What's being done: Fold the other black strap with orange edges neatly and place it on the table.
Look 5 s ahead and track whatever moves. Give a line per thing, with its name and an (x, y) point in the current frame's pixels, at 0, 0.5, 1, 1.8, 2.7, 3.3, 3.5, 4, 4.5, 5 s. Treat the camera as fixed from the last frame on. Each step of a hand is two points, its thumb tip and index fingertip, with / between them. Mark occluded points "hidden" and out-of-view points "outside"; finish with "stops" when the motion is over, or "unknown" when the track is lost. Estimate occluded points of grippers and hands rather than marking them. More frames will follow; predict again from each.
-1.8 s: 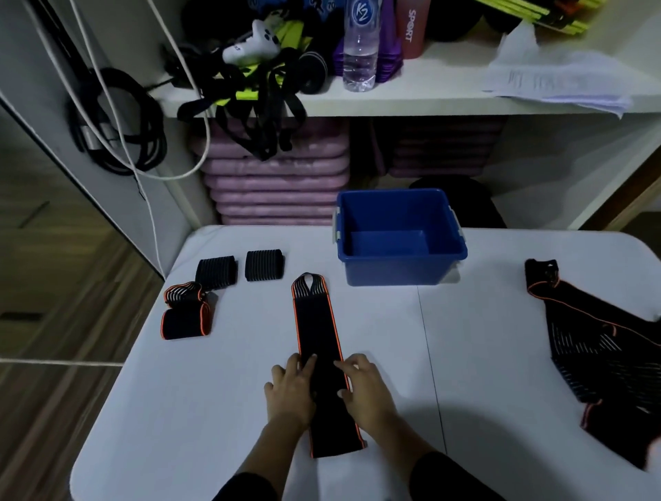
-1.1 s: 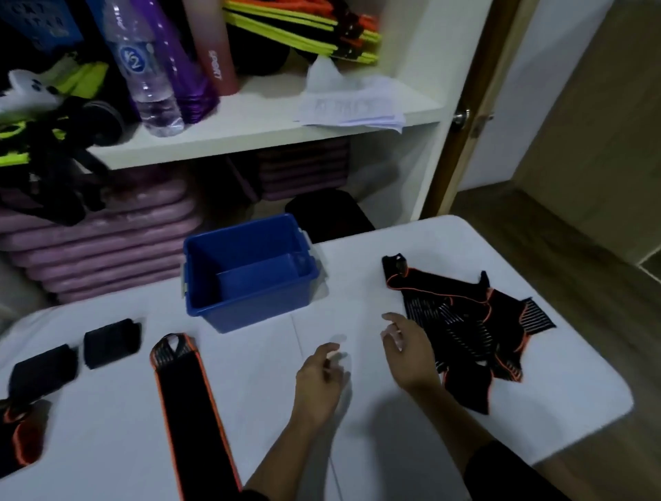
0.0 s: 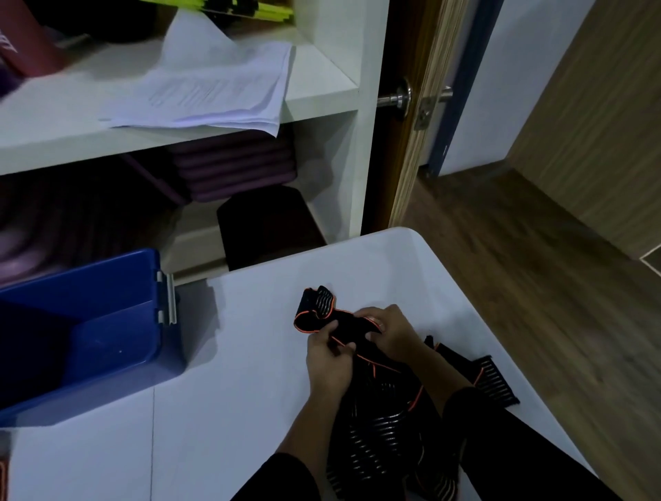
black strap with orange edges: (349, 331) (270, 359) outside outside outside outside outside outside outside outside
left hand: (351, 345)/(337, 321) (246, 361)/(237, 318) outside outside outside outside outside outside outside outside
right hand: (363, 337)/(351, 318) (282, 345)/(259, 319) outside outside outside outside outside outside outside outside

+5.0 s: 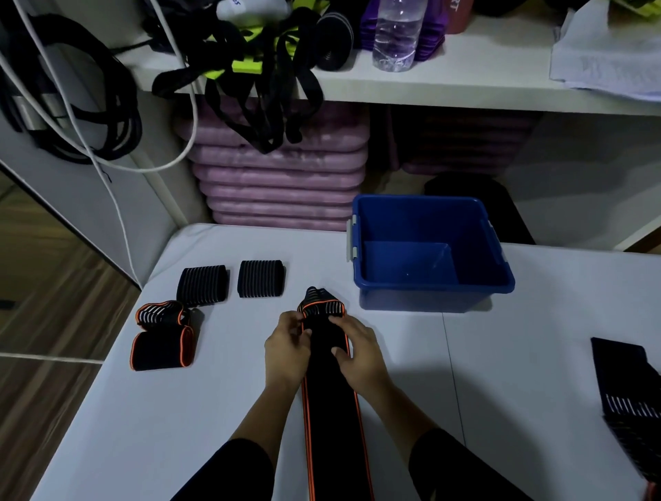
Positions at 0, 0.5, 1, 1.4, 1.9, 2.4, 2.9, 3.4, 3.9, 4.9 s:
black strap with orange edges: hidden hidden (330, 408) (334, 421) (333, 417) (332, 408) (329, 399) (329, 387) (315, 385) (314, 379)
black strap with orange edges: (333, 398) (334, 412) (329, 398) (332, 403) (332, 403) (332, 397) (329, 390) (329, 380) (314, 378) (314, 372)
left hand: (306, 330)/(304, 317) (307, 391)/(309, 362) outside outside outside/(331, 487) outside/(331, 485) (321, 472)/(320, 451) (327, 460)/(324, 439) (332, 451)/(320, 417) (302, 406)/(294, 386)
right hand: (336, 350)/(333, 317) (335, 389)/(337, 360) outside/(353, 476) outside outside/(357, 493) outside/(347, 481) (350, 467)/(344, 456) (348, 458)/(345, 431) (345, 429)/(336, 410) (324, 405)/(317, 372)

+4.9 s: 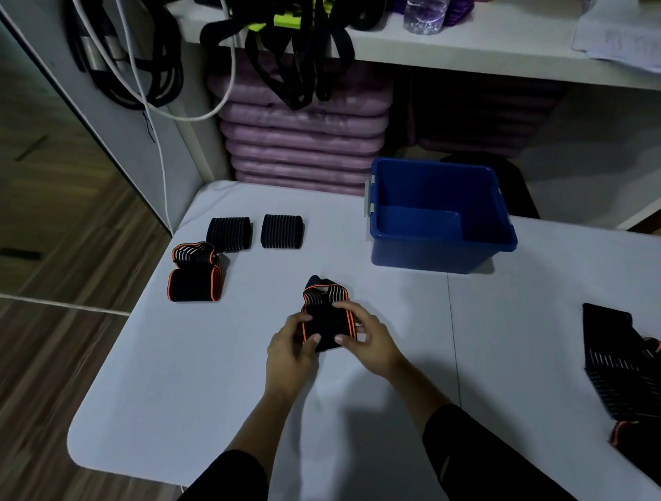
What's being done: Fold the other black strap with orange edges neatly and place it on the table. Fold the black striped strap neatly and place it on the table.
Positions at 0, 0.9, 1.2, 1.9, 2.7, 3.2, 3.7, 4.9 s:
black strap with orange edges: (327, 320) (268, 278) stops
black strap with orange edges: (327, 315) (267, 274) (264, 270) (265, 275) stops
black striped strap: outside outside outside outside outside (657, 393) (648, 377) outside
left hand: (318, 335)/(312, 320) (253, 288)/(255, 270) (247, 278)/(250, 263) (263, 301)/(265, 297) (598, 402)/(606, 392) (620, 393)/(633, 369) outside outside
right hand: (336, 338)/(332, 309) (281, 296)/(271, 265) (272, 282)/(264, 264) (307, 306)/(313, 285) outside (640, 415)/(652, 398) outside outside

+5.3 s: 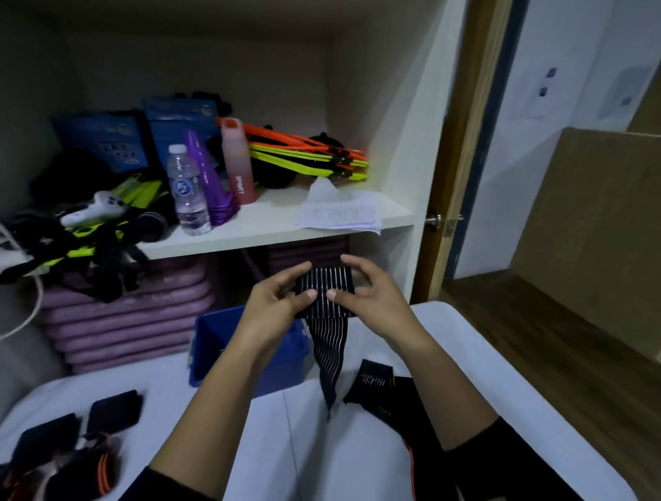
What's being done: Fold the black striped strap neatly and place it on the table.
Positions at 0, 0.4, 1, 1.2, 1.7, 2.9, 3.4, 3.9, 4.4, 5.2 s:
black striped strap: (327, 320) (205, 369) (94, 294) (126, 365) (163, 482) (171, 474) stops
black striped strap: (372, 385) (372, 385) (372, 385) (372, 385) (372, 385) (372, 385) (372, 385) (377, 374) (319, 357) (123, 401)
left hand: (315, 293)/(313, 262) (173, 338)/(169, 305) (70, 305)/(53, 252) (100, 394)/(88, 343) outside (317, 439)/(324, 426) (365, 421)/(367, 409) (373, 385)/(375, 362) (308, 338)/(306, 307) (114, 408)/(95, 354)
right hand: (327, 290)/(338, 254) (194, 340)/(199, 299) (92, 296)/(89, 249) (124, 378)/(122, 333) outside (378, 430)/(379, 409) (393, 427)/(376, 410) (394, 368)/(379, 347) (326, 354)/(315, 310) (124, 418)/(99, 361)

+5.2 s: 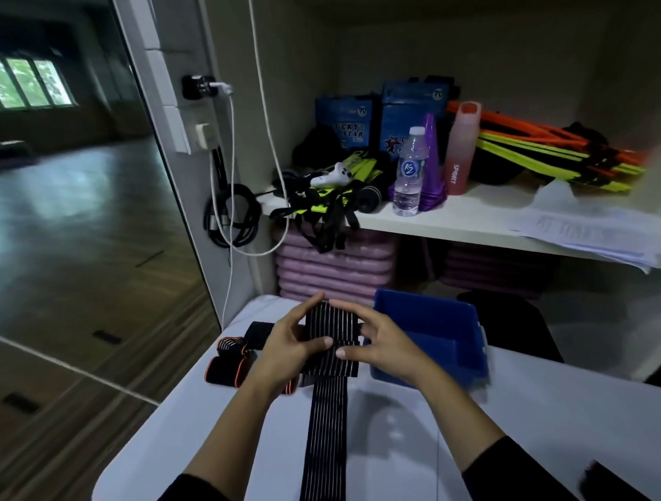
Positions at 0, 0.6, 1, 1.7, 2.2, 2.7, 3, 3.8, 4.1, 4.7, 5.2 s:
black striped strap: (332, 339) (324, 276) (328, 348) (332, 428) (330, 433) (330, 434) (333, 436) (330, 431) (327, 429) stops
left hand: (330, 342)/(328, 294) (314, 261)/(311, 231) (312, 355)/(315, 321) outside/(315, 461) outside/(310, 479) (316, 419)/(314, 398) (325, 381)/(322, 359) (315, 432)/(321, 410) outside/(320, 485) outside/(317, 486) outside
right hand: (337, 354)/(330, 301) (327, 266)/(333, 232) (327, 357)/(334, 320) outside/(343, 457) outside/(338, 475) (335, 419)/(349, 397) (340, 378)/(347, 359) (334, 438)/(338, 412) outside/(322, 491) outside/(322, 489) outside/(326, 498)

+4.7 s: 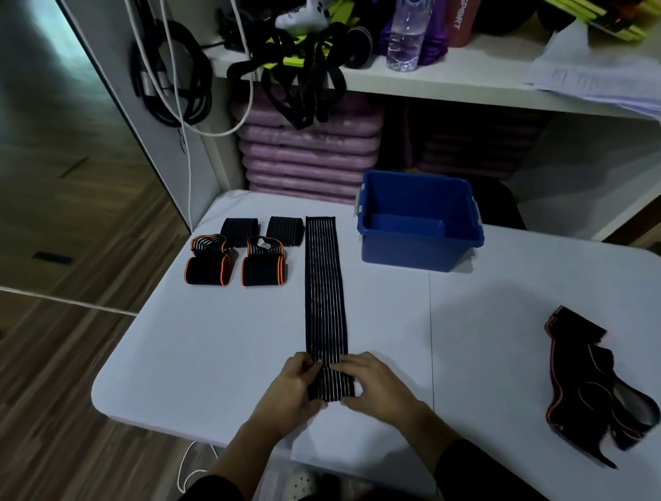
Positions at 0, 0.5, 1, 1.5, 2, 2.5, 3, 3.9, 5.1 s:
black striped strap: (326, 308) (327, 307) (325, 307) (323, 297) (320, 285) (320, 278) (323, 276) (320, 273) (327, 267)
black striped strap: (326, 308) (327, 308) (325, 308) (324, 300) (323, 294) (322, 291) (324, 293) (323, 295) (332, 289)
left hand: (327, 401)/(324, 357) (320, 405)/(323, 375) (325, 407)/(322, 378) (316, 365)/(319, 350) (326, 368)/(318, 346) (318, 341)/(316, 349) (324, 362)/(319, 332) (321, 354)/(316, 317) (319, 321)/(320, 294)
right hand: (339, 395)/(330, 359) (341, 388)/(334, 365) (342, 397)/(338, 362) (342, 355)/(343, 344) (333, 375)/(335, 350) (340, 341)/(342, 334) (335, 360)/(336, 327) (331, 337)/(331, 309) (342, 317)/(343, 300)

